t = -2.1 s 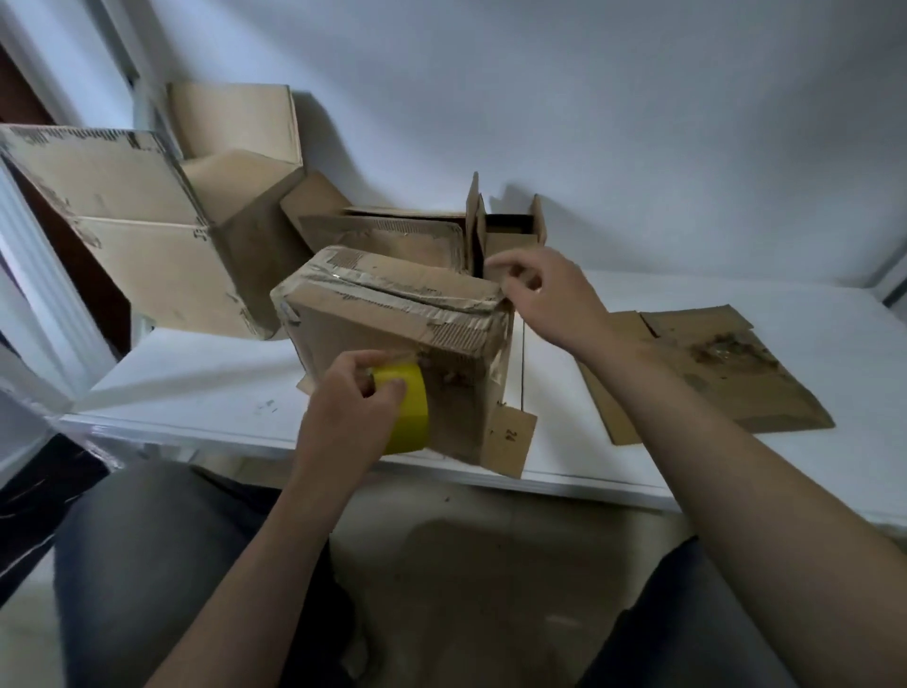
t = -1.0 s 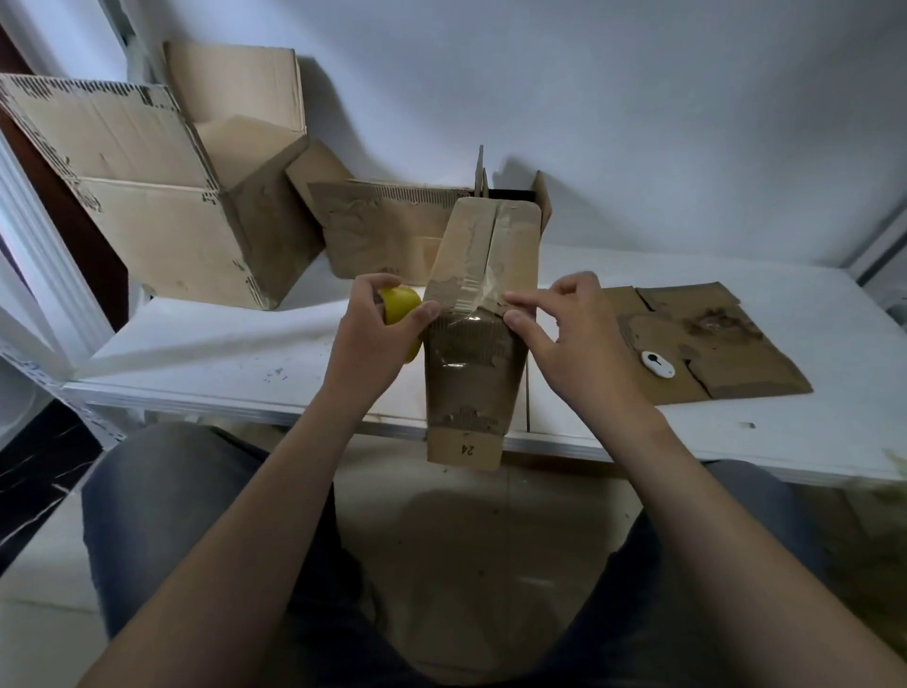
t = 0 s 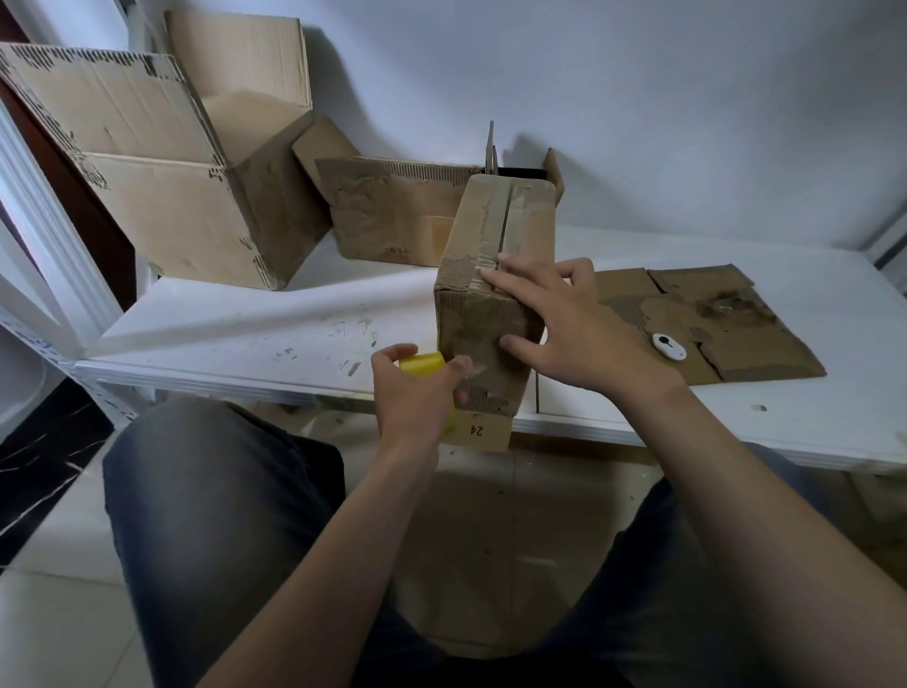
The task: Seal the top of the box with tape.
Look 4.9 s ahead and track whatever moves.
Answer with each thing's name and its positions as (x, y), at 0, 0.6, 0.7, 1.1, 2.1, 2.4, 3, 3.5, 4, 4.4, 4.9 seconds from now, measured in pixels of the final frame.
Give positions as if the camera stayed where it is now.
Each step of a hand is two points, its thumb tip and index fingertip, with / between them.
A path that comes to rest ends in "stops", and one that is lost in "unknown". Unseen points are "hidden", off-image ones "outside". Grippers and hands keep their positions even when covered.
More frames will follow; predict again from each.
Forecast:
narrow cardboard box marked 24: (490, 301) (487, 302) (488, 301) (488, 305) (502, 294) (502, 294) (502, 294) (502, 294) (502, 294) (502, 294) (496, 267)
yellow tape roll: (424, 374) (432, 377) (433, 376) (410, 395) (508, 364) (530, 335) (612, 314) (623, 314) (585, 323) (573, 313) (541, 316)
left hand: (466, 352)/(418, 340) (472, 353)/(425, 353) (471, 349)/(424, 350) (439, 345)/(409, 338) (475, 336)/(462, 335) (474, 303)/(479, 306) (426, 258)/(431, 270) (410, 262)/(411, 271) (438, 276)/(444, 284) (439, 270)/(422, 267) (522, 274)/(409, 232)
right hand: (502, 334)/(488, 264) (478, 283)/(479, 270) (480, 283)/(483, 272) (472, 343)/(494, 273) (490, 394)/(486, 339) (527, 371)/(507, 318) (603, 340)/(578, 296) (604, 338)/(587, 312) (572, 323)/(559, 305) (555, 324)/(556, 309) (526, 325)/(525, 308)

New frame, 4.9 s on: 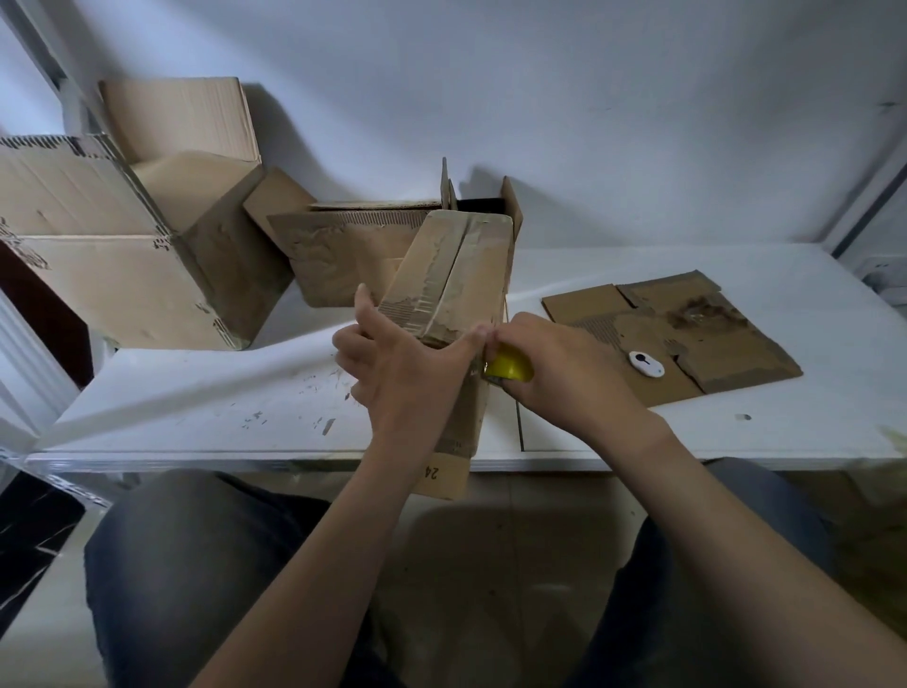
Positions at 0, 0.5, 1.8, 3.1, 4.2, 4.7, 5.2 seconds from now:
narrow cardboard box marked 24: (453, 323) (448, 341) (445, 345) (431, 319) (476, 296) (460, 304) (457, 301)
yellow tape roll: (509, 363) (509, 363) (523, 351) (479, 388) (482, 342) (496, 344) (453, 367)
left hand: (483, 322)/(363, 290) (436, 309)/(366, 286) (396, 347)/(379, 327) (449, 350)/(346, 307) (483, 295)/(461, 233) (506, 300)/(481, 273) (472, 322)/(472, 318)
right hand: (495, 374)/(491, 357) (495, 379)/(490, 357) (474, 365)/(507, 365) (472, 361)/(460, 306) (513, 286)/(534, 223) (499, 291)/(537, 256) (506, 286)/(540, 247)

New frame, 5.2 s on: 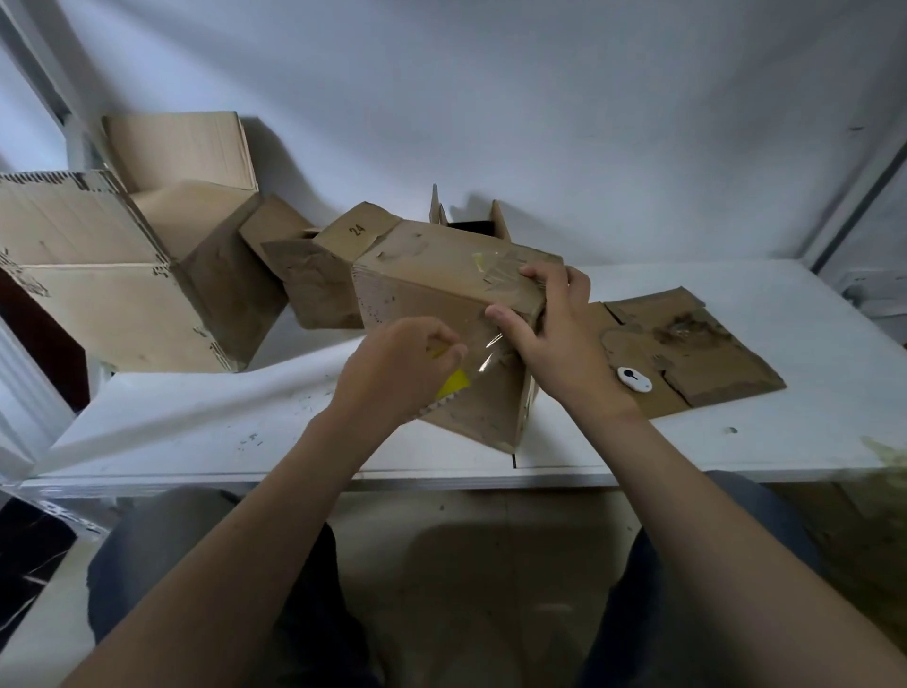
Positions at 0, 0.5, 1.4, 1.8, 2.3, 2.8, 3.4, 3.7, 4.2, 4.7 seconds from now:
yellow tape roll: (444, 387) (455, 387) (443, 399) (438, 402) (439, 398) (438, 421) (450, 429) (446, 419) (437, 418) (424, 425)
small white box cutter: (635, 379) (635, 379) (618, 390) (517, 333) (506, 356) (574, 382) (600, 400) (609, 401) stops
left hand: (461, 344)/(461, 340) (477, 338)/(474, 338) (463, 333)/(462, 330) (462, 333)/(465, 335) (463, 330)/(461, 336) (448, 362)/(446, 362) (459, 371)/(457, 370) (452, 361)/(451, 359) (436, 363)/(435, 358) (421, 388)/(411, 365)
right hand: (493, 309)/(524, 271) (506, 316)/(523, 261) (610, 388)/(616, 399) (515, 345)/(513, 314) (504, 354)/(519, 365) (568, 387)/(568, 373) (600, 356)/(598, 370) (524, 287)/(518, 247) (476, 357)/(502, 263) (458, 342)/(486, 260)

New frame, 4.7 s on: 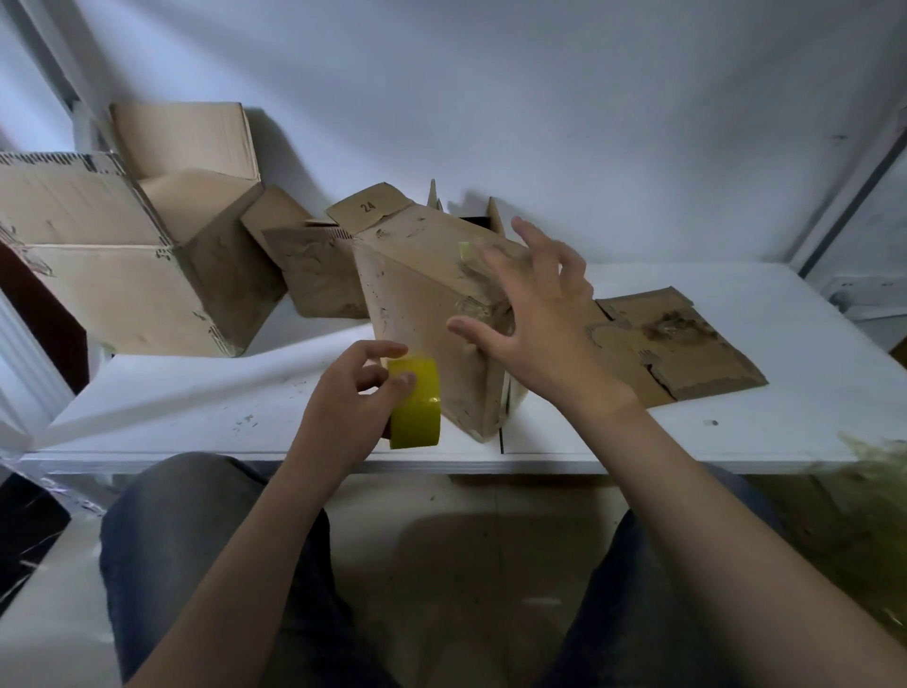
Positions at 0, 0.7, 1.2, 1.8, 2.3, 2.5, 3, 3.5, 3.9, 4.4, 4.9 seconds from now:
narrow cardboard box marked 24: (437, 312) (451, 301) (451, 301) (451, 301) (451, 301) (451, 301) (451, 301) (451, 301) (451, 301) (451, 301) (458, 321)
yellow tape roll: (412, 401) (447, 449) (453, 447) (462, 450) (472, 450) (468, 443) (462, 426) (358, 384) (279, 385) (265, 397) (265, 397)
left hand: (411, 366)/(402, 345) (438, 403)/(392, 342) (451, 413)/(430, 392) (446, 409)/(445, 417) (450, 407)/(460, 413) (453, 407)/(448, 402) (458, 412)/(433, 361) (348, 396)/(327, 359) (267, 392)/(270, 371) (329, 337)/(330, 329) (436, 280)/(436, 281)
right hand: (447, 322)/(476, 246) (450, 391)/(451, 399) (456, 388)/(464, 404) (463, 397)/(463, 400) (461, 419)/(461, 400) (463, 409)/(458, 400) (460, 389)/(460, 395) (349, 394)/(355, 397) (333, 384)/(335, 362) (332, 297)/(323, 283) (488, 268)/(481, 259)

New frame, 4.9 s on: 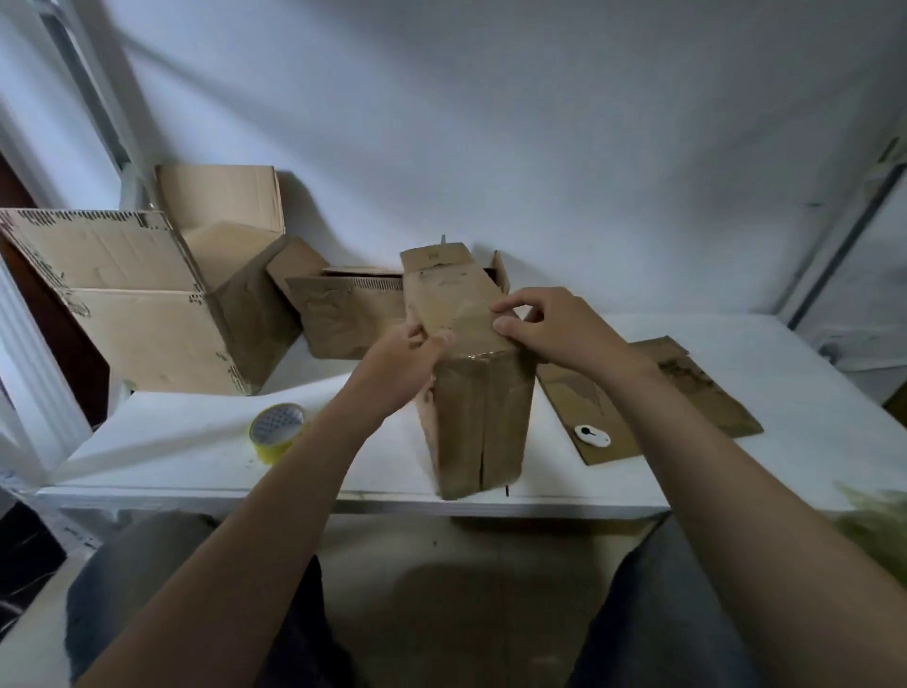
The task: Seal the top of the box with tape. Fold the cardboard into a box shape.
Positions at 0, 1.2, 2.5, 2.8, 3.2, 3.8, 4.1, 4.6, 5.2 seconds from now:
narrow cardboard box marked 24: (468, 366) (685, 256) (791, 306) stops
small white box cutter: (592, 436) (592, 436) (592, 436) (592, 436) (591, 434) (587, 434) (615, 428) (744, 419) (716, 408)
small dark-stained folding carton: (659, 397) (659, 397) (659, 397) (659, 397) (659, 397) (659, 397) (659, 397) (640, 388) (612, 401)
left hand: (450, 330)/(450, 329) (692, 257)/(686, 284) (674, 341)/(652, 327) (596, 365)/(581, 341) (534, 420)/(525, 383) (571, 420)/(572, 384) (577, 427)/(574, 392) (688, 446)/(677, 407) (608, 411)/(594, 424)
right hand: (497, 320)/(490, 311) (663, 300)/(731, 273) (772, 387)/(827, 341) (684, 381)/(701, 328) (593, 428)/(588, 412) (589, 432)/(595, 427) (623, 429)/(617, 421) (755, 413)/(756, 416) (721, 401)/(716, 391)

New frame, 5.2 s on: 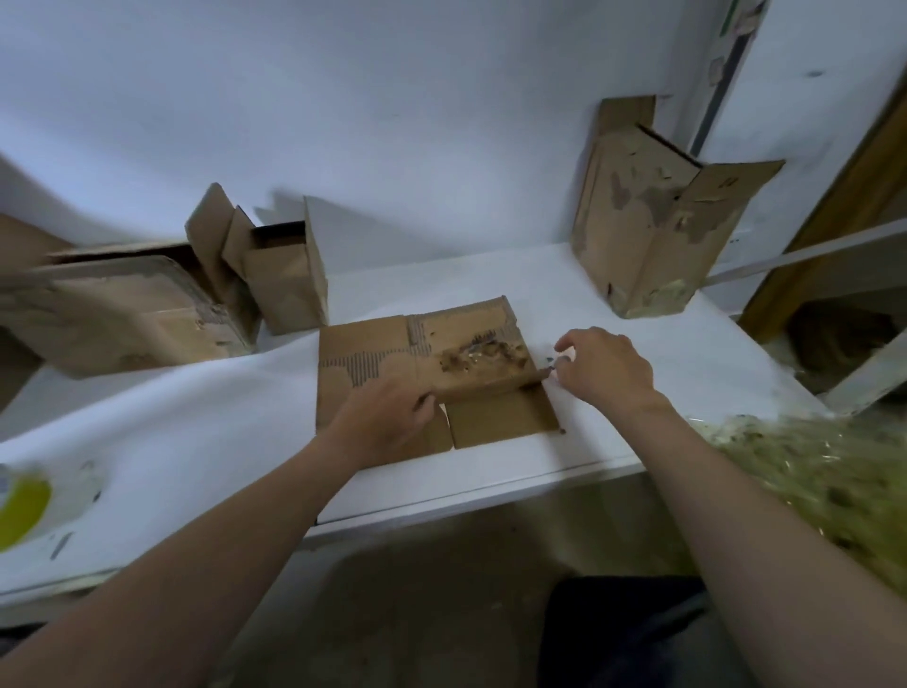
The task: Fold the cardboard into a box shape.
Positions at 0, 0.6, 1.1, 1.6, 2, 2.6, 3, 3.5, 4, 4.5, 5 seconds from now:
small dark-stained folding carton: (432, 380) (370, 334) (325, 344) (319, 350) (289, 366) (248, 372) (236, 380) (244, 386) (251, 384) (259, 369) (253, 359)
left hand: (432, 393)/(420, 410) (266, 260)/(280, 277) (181, 288)/(204, 303) (182, 273)/(205, 271) (176, 281)/(200, 278) (175, 378)/(193, 352) (152, 402)/(135, 357) (193, 408)/(170, 432) (204, 418)/(191, 444) (194, 469)/(195, 446) (195, 414)/(185, 408)
right hand: (561, 356)/(558, 342) (448, 324)/(440, 312) (385, 329)/(373, 324) (370, 320)/(383, 298) (341, 321)/(369, 304) (339, 294)/(330, 327) (316, 346)/(320, 341) (317, 358)/(292, 335) (325, 362)/(299, 337) (344, 364)/(328, 333) (320, 404)/(314, 322)

